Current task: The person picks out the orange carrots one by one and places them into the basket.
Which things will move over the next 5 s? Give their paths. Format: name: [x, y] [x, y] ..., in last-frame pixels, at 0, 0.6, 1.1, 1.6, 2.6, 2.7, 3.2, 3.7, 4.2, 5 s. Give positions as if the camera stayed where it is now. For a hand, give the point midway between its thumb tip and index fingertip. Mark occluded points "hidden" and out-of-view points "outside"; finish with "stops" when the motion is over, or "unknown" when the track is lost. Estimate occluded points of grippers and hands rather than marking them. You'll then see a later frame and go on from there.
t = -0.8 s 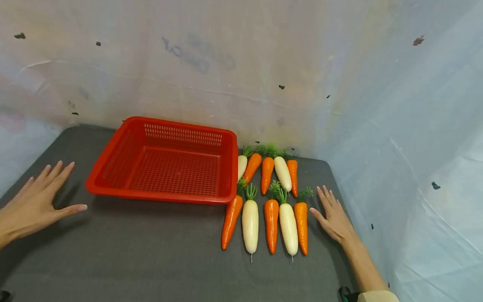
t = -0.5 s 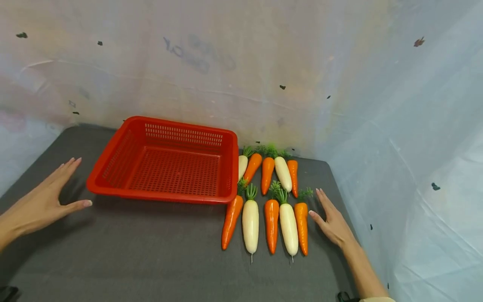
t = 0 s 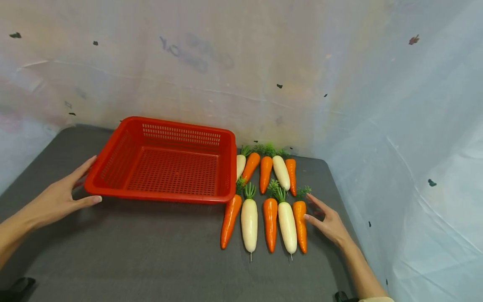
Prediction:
orange carrot: [300, 223] [300, 223] [299, 223] [302, 220] [285, 198] [281, 195] [263, 185] [246, 174] [226, 164] [195, 158]
left hand: [94, 179] [104, 172] [106, 171] [105, 171] [110, 168] stops
right hand: [304, 206] [297, 212] [294, 210] [296, 208] [281, 183] [277, 180] [257, 170] [240, 159] [219, 150] [186, 146]

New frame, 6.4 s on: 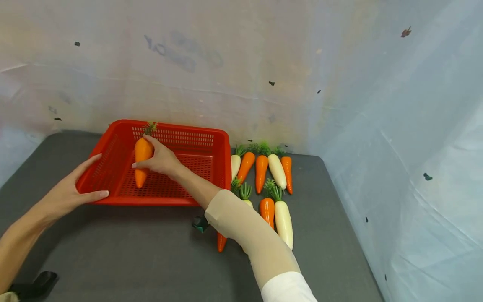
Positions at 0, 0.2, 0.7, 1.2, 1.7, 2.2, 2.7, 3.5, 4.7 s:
orange carrot: [142, 160] [137, 163] [134, 166] [132, 171] [125, 173] stops
right hand: [132, 150] [127, 152] [124, 156] [124, 162] [124, 161] [134, 152] [165, 141] [209, 141] [275, 149]

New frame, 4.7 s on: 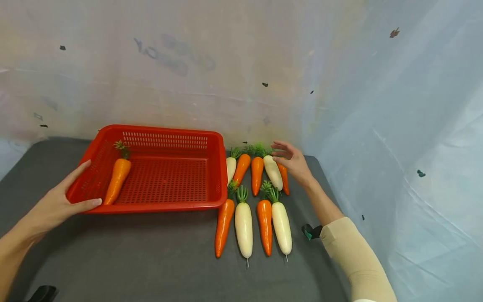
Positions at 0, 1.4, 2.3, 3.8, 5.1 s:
orange carrot: [284, 176] [284, 176] [282, 174] [279, 163] [232, 154]
right hand: [270, 150] [281, 166] [277, 165] [277, 152] [228, 144]

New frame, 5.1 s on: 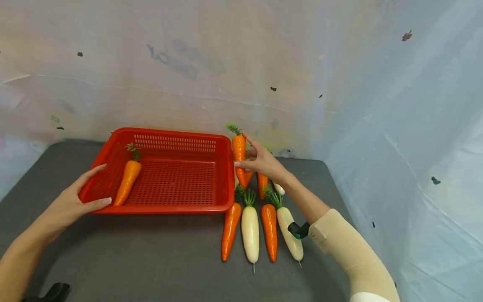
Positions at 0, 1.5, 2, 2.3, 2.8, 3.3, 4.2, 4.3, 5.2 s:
orange carrot: [239, 157] [184, 166] [169, 170] [162, 171] [147, 174] [146, 179] [148, 181] stops
right hand: [236, 147] [177, 156] [163, 160] [154, 161] [141, 165] [138, 169] [143, 166] [144, 166] [175, 166]

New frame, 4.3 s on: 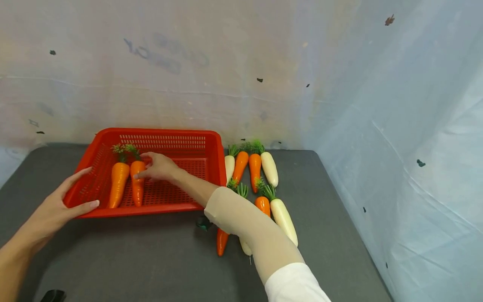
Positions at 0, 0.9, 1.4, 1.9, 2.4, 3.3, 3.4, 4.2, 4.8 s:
orange carrot: [263, 206] [263, 206] [263, 206] [263, 206] [263, 206] [263, 206] [263, 206] [261, 221] [257, 220]
white radish: [285, 221] [285, 221] [285, 221] [285, 221] [285, 221] [285, 221] [285, 221] [293, 217] [286, 220]
right hand: [132, 166] [164, 164] [194, 166] [222, 172] [242, 186] [263, 208] [263, 208] [259, 209] [253, 206]

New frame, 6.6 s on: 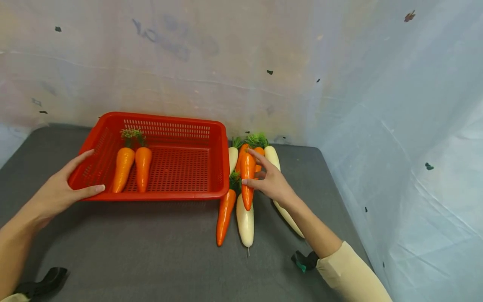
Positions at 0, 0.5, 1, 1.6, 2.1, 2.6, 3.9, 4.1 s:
orange carrot: [248, 178] [229, 166] [210, 161] [193, 157] [175, 158] [164, 159] [158, 169] [157, 168]
right hand: [241, 165] [222, 153] [201, 148] [184, 145] [164, 146] [154, 147] [147, 159] [150, 159]

